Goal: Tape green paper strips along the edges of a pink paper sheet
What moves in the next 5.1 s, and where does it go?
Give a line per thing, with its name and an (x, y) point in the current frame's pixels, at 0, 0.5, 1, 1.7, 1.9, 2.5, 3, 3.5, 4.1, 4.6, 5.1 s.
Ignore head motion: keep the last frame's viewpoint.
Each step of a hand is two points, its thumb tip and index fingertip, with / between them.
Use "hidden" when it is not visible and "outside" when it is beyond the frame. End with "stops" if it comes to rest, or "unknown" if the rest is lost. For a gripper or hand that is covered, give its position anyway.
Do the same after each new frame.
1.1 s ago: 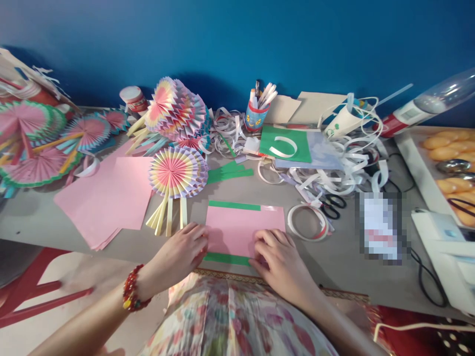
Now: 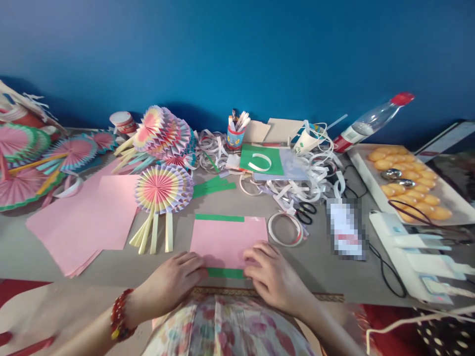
pink paper sheet with green edge strips: (228, 245) (228, 245) (227, 231) stops
green paper strip: hidden hidden hidden hidden hidden hidden (237, 214) (257, 202) (262, 220) (246, 231) (238, 236)
left hand: (199, 279)/(208, 280) (194, 286)/(210, 284) (210, 250)/(221, 232) (222, 188)/(225, 189) (222, 188)/(225, 189) (244, 216)/(251, 219) (224, 210)/(220, 217) (218, 194)/(216, 200) (252, 222)/(259, 206) (238, 232)/(239, 231) (238, 235)/(237, 239)
right hand: (257, 275)/(248, 280) (259, 266)/(249, 270) (282, 231)/(272, 224) (282, 231)/(273, 223) (284, 235)/(272, 227) (261, 224)/(256, 212) (264, 214)/(263, 223) (279, 208)/(274, 211) (278, 225)/(274, 232) (274, 226)/(272, 235) (246, 235)/(241, 235)

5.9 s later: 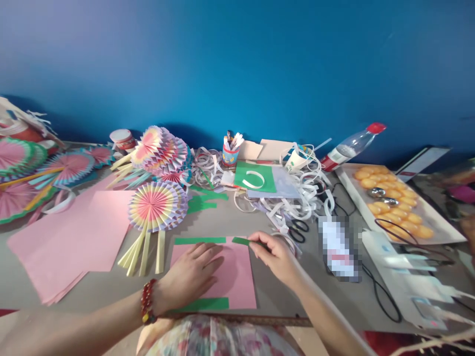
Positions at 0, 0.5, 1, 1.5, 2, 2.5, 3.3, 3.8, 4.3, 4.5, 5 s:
left hand: (215, 276)/(225, 262) (215, 275)/(226, 261) (217, 263)/(222, 259) stops
right hand: (250, 245)/(249, 250) (247, 245)/(250, 252) (239, 241)/(242, 248) (237, 238)/(240, 247) (237, 237)/(240, 247) (237, 237)/(240, 247) (237, 237)/(240, 247) (239, 241)/(243, 245) (242, 238)/(248, 246) stops

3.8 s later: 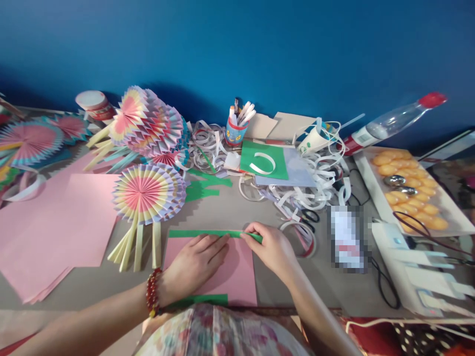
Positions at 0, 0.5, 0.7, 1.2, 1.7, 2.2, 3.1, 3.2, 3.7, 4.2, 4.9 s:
green paper strip: (244, 234) (245, 235) (245, 234) (245, 235) (248, 235) (251, 233) (257, 242) (255, 239) (252, 240) (251, 237) (249, 237)
left hand: (216, 256)/(227, 247) (216, 257)/(228, 247) (216, 257)/(228, 247) (216, 257)/(228, 247) (214, 256)/(228, 248) (216, 253)/(227, 247) (251, 245)/(252, 236) (254, 240)/(253, 234) (235, 236)/(249, 232) (232, 240)/(244, 236) (232, 239)/(242, 237)
right hand: (244, 234)/(248, 238) (248, 231)/(253, 238) (248, 230)/(253, 238) (249, 230)/(253, 235) (256, 232)/(258, 233) (265, 230)/(261, 230) (264, 249)/(255, 233) (262, 252)/(252, 232) (266, 251)/(260, 245) (260, 259)/(253, 242) (257, 255)/(252, 239)

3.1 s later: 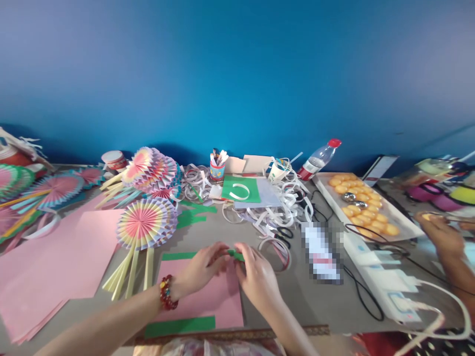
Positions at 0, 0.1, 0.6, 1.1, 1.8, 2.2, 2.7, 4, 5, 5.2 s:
green paper strip: (236, 255) (234, 253) (233, 255) (234, 255) (232, 255) (232, 255) (231, 255) (246, 253) (239, 256) (239, 259)
left hand: (230, 256)/(232, 251) (231, 251)/(234, 250) (219, 253)/(231, 249) (217, 258)/(229, 255) (218, 258)/(227, 256) (217, 258)/(227, 256) (217, 258)/(226, 256) (231, 259)/(234, 257) stops
right hand: (244, 262)/(234, 247) (242, 265)/(231, 246) (246, 264)/(240, 259) (242, 274)/(235, 257) (240, 270)/(234, 256) (240, 270)/(234, 256) (239, 270)/(234, 255) (257, 249)/(253, 246) (241, 270)/(241, 245) (244, 274)/(239, 250)

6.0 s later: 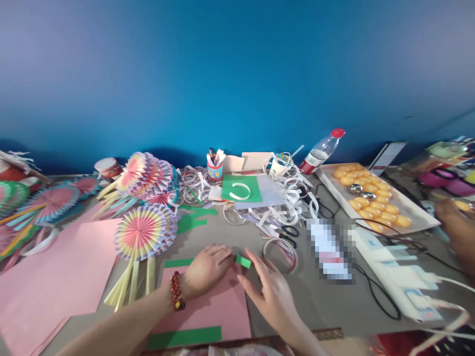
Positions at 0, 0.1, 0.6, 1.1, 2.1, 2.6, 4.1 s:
green paper strip: (243, 261) (233, 259) (247, 257) (249, 257) (257, 261) (247, 263) (231, 242)
left hand: (231, 262)/(234, 259) (232, 262)/(235, 260) (233, 263)/(235, 261) (233, 264)/(238, 259) (227, 262)/(242, 254) (232, 260)/(236, 246) (216, 264)/(221, 263)
right hand: (245, 276)/(245, 254) (248, 272)/(248, 251) (261, 252)/(258, 255) (267, 259)/(261, 259) (274, 268)/(268, 265) (266, 266)/(257, 261) (296, 246)/(291, 243)

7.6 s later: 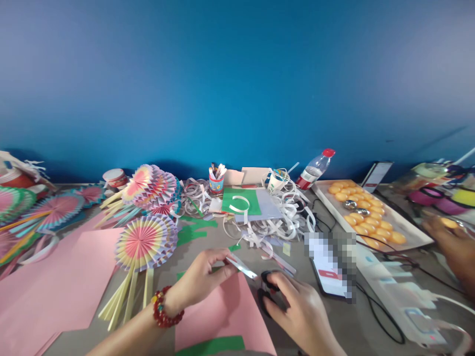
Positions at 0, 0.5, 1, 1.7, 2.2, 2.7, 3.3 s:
green paper strip: (234, 248) (234, 248) (234, 248) (234, 248) (234, 248) (225, 261) (229, 264)
black-handled scissors: (259, 280) (258, 280) (263, 273) (283, 265) (264, 250) (263, 245) hidden
left hand: (236, 264)/(239, 274) (236, 265)/(238, 275) (235, 264)/(234, 274) (234, 281)/(240, 270) (223, 266)/(225, 263) (220, 255)/(221, 257) (232, 267)/(230, 269)
right hand: (272, 290)/(269, 285) (271, 290)/(268, 285) (273, 283)/(272, 281) (288, 277)/(291, 275) (273, 258)/(274, 255) (270, 251)/(272, 247) (251, 261)/(251, 254)

